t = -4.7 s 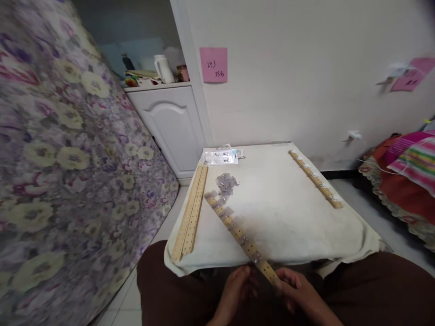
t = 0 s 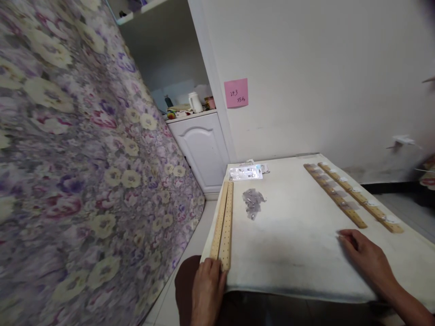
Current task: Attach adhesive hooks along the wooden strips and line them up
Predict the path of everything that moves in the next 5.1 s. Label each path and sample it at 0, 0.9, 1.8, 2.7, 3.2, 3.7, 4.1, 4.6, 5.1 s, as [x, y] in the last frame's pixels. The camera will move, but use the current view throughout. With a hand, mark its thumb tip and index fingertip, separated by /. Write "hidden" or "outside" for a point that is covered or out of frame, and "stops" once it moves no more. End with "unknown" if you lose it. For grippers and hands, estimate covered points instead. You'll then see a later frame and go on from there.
perforated light wooden strip: [228, 224] [243, 235] [264, 246] [265, 245] [265, 245] [259, 239] [253, 231] [251, 225] [255, 229]
left hand: [224, 270]/[223, 268] [258, 283]/[252, 257] [256, 287]/[256, 267] [241, 246]/[240, 230] [241, 234]/[247, 223] [240, 229]/[246, 222] [234, 223]/[241, 218] [243, 216]/[246, 212] [247, 217]/[246, 215]
right hand: [342, 239]/[341, 235] [281, 260]/[278, 256] [296, 281]/[284, 261] unknown

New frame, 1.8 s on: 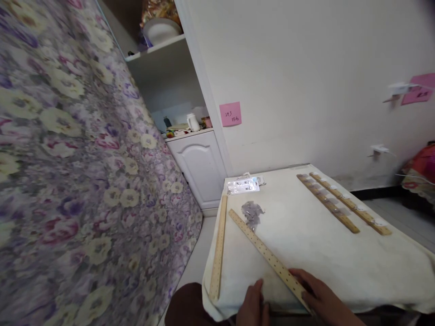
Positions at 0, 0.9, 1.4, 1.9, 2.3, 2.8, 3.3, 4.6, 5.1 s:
perforated light wooden strip: [268, 256] [268, 257] [269, 257] [262, 251] [256, 243] [254, 237] [257, 241] [258, 245] [258, 245]
clear adhesive hook: hidden hidden hidden hidden [249, 224] [246, 224] [249, 226] [239, 224] [240, 225]
clear adhesive hook: hidden hidden hidden hidden hidden [252, 221] [253, 225] [260, 215] [277, 215]
left hand: [263, 304]/[262, 281] [245, 260]/[242, 244] [244, 248]/[249, 236] [243, 242]/[248, 234] [237, 236]/[243, 231] [245, 228]/[247, 224] [249, 229]/[248, 227] [237, 225]/[237, 223] [240, 228]/[238, 223]

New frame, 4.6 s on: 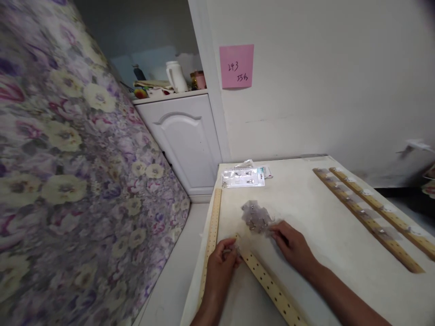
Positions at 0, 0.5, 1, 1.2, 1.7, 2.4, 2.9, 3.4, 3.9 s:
perforated light wooden strip: [270, 284] [270, 284] [264, 279] [263, 277] [263, 279] [262, 277] stops
clear adhesive hook: [239, 246] [237, 245] [232, 238] stops
clear adhesive hook: [271, 229] [297, 235] stops
left hand: [238, 249]/[237, 241] [240, 251]/[236, 240] [237, 251]/[234, 241] [237, 249]/[234, 240] [236, 248]/[233, 239] [231, 263]/[235, 245] stops
right hand: [277, 236]/[271, 234] [250, 242]/[245, 236] [246, 236]/[241, 233] [246, 236]/[241, 233] [246, 236]/[242, 234] [246, 236]/[241, 234] [246, 236]/[242, 234] [242, 239]/[241, 234] [242, 238]/[241, 233]

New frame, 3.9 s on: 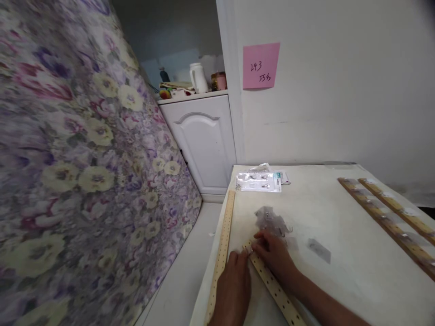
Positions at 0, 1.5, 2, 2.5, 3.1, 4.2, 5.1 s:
clear adhesive hook: [249, 246] [245, 237] stops
clear adhesive hook: [319, 250] [319, 250] [319, 250] [319, 250] [320, 244] [253, 263] [253, 254]
left hand: [245, 268]/[249, 252] [221, 270]/[227, 260] [223, 272]/[229, 262] [229, 274]/[234, 263] [236, 271]/[241, 262] [247, 273]/[245, 286] [244, 273]/[247, 254]

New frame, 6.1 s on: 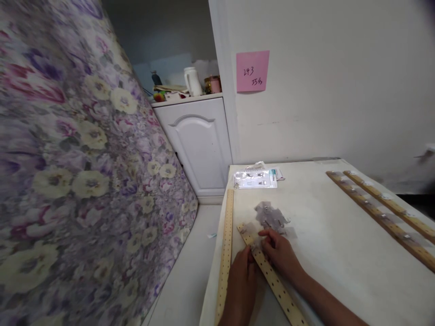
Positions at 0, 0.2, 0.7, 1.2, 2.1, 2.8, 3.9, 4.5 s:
clear adhesive hook: hidden hidden hidden hidden [290, 233] [288, 230] [290, 232] [270, 265]
left hand: [252, 264]/[252, 247] [252, 265]/[252, 247] [253, 264]/[253, 247] [252, 264]/[255, 247] [253, 265]/[256, 248] [250, 261]/[250, 247] [252, 262]/[254, 259] [258, 282]/[262, 268]
right hand: [264, 241]/[259, 237] [265, 242]/[259, 237] [264, 241]/[260, 237] [261, 241]/[260, 236] [259, 242]/[258, 237] [288, 233]/[284, 227] [293, 230]/[292, 235] [271, 259]/[273, 260]

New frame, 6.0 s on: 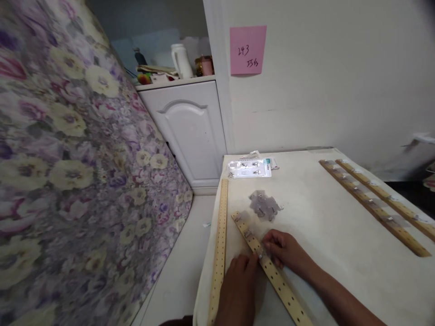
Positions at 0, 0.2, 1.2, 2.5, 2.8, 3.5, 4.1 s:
perforated light wooden strip: [269, 268] [269, 268] [272, 271] [270, 270] [271, 270] [281, 291] [281, 291]
clear adhesive hook: hidden hidden hidden [278, 208] [276, 219] [270, 264] [275, 274]
left hand: [251, 278]/[259, 254] [251, 276]/[259, 254] [253, 273]/[260, 254] [252, 268]/[258, 262] [253, 265]/[260, 258] [266, 267]/[273, 279] [267, 267]/[270, 286]
right hand: [265, 245]/[266, 248] [265, 245]/[266, 247] [266, 245]/[267, 246] [282, 207]/[283, 210] unknown

